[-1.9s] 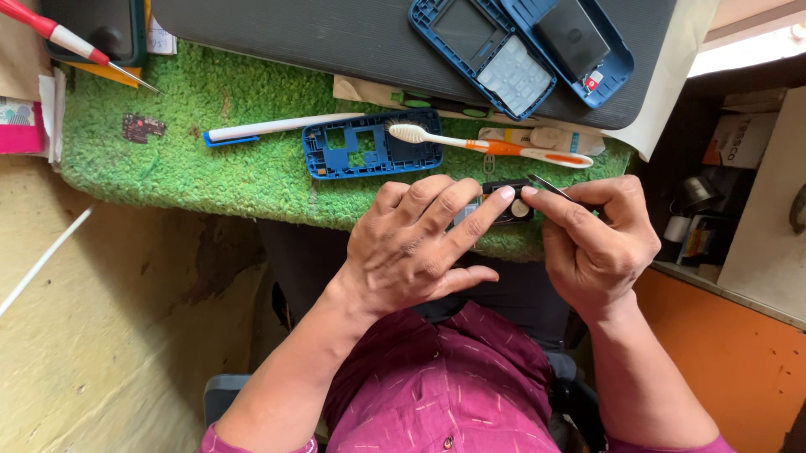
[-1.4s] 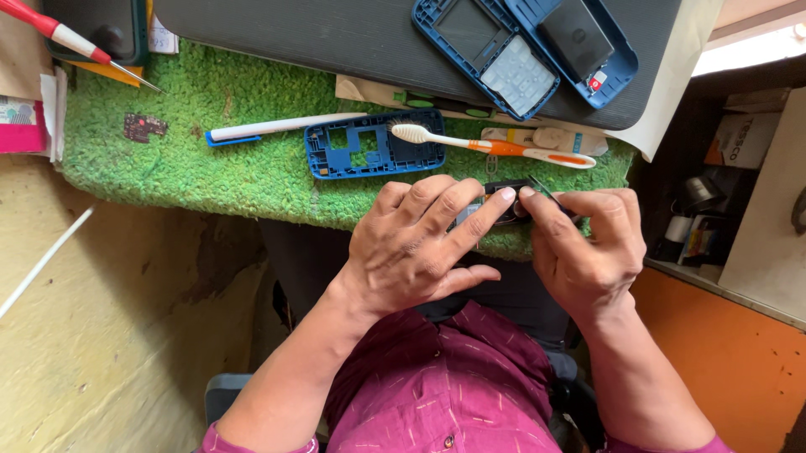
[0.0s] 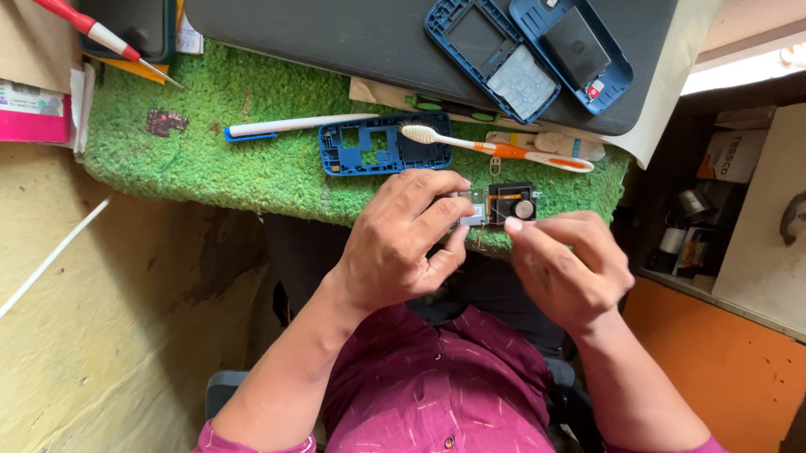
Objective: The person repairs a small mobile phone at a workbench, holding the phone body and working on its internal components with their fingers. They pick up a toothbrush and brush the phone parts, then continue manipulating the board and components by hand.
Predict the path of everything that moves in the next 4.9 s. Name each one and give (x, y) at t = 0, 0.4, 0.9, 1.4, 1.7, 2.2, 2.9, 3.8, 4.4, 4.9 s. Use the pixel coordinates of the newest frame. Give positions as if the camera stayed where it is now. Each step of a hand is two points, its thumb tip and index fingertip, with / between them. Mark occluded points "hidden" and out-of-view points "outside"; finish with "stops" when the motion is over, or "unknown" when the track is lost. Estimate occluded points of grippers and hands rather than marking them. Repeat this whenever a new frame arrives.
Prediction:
small metal blade tool with blue end: (500, 216) (510, 213) (512, 211) (502, 217) (501, 221) (499, 227) stops
left hand: (461, 230)/(467, 207) (472, 231)/(468, 206) (470, 232)/(472, 205) (468, 232)/(488, 191) stops
right hand: (523, 226)/(518, 221) (523, 227)/(517, 223) (518, 227)/(513, 222) (504, 233)/(499, 230) (564, 218)/(576, 215) (507, 241)/(510, 234) (501, 246)/(509, 239) (511, 239)/(512, 242) stops

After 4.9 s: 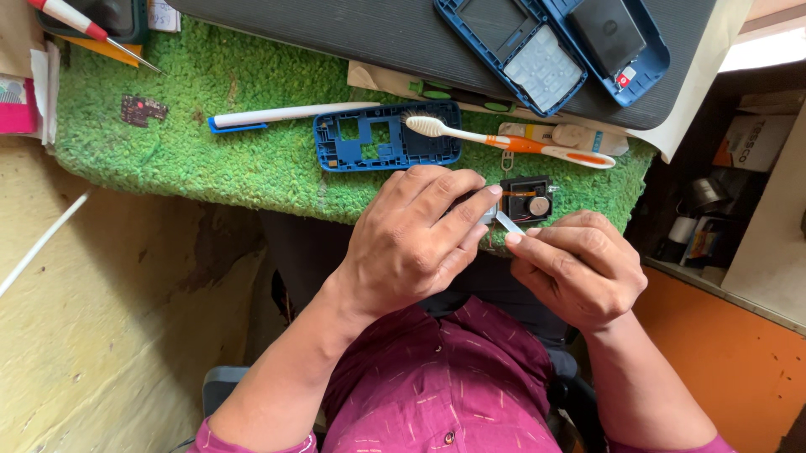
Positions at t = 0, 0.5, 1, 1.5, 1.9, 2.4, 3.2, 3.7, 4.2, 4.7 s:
small metal blade tool with blue end: (510, 225) (517, 232) (553, 216) (565, 175) stops
left hand: (480, 229)/(496, 189) (479, 228)/(495, 189) (477, 228)/(494, 192) (474, 230)/(493, 195) (468, 237)/(493, 195) (474, 235)/(516, 167) (478, 238)/(510, 192) (486, 270)/(522, 246) (477, 232)/(486, 189) (483, 225)/(493, 189)
right hand: (515, 237)/(520, 234) (537, 233)/(535, 238) (563, 212)/(577, 210) (558, 186)/(576, 176) (550, 188)/(574, 180) (548, 190)/(569, 181) (535, 214)/(566, 190) (525, 233)/(539, 223) (537, 219)/(525, 211) (536, 211)/(525, 208)

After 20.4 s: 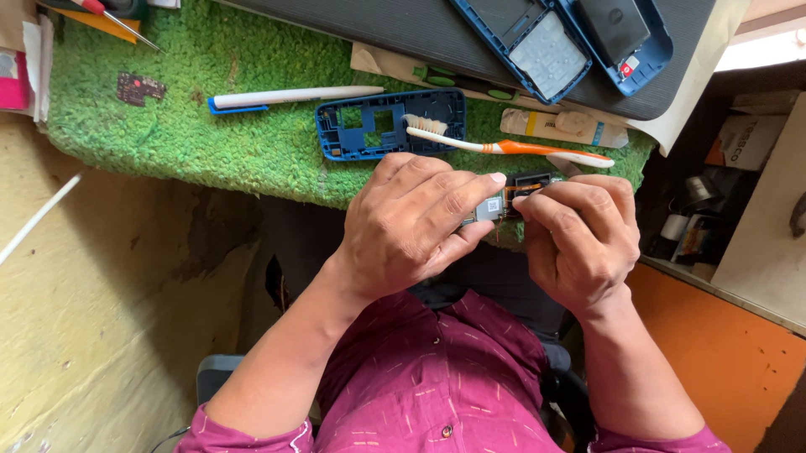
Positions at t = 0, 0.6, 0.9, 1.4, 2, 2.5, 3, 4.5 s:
right hand: (533, 200)/(525, 197) (532, 200)/(522, 194) (533, 199)/(523, 193) (534, 198)/(525, 192) (533, 196)/(526, 193) (557, 184)/(560, 186) (532, 213)/(532, 202) (531, 212)/(533, 202)

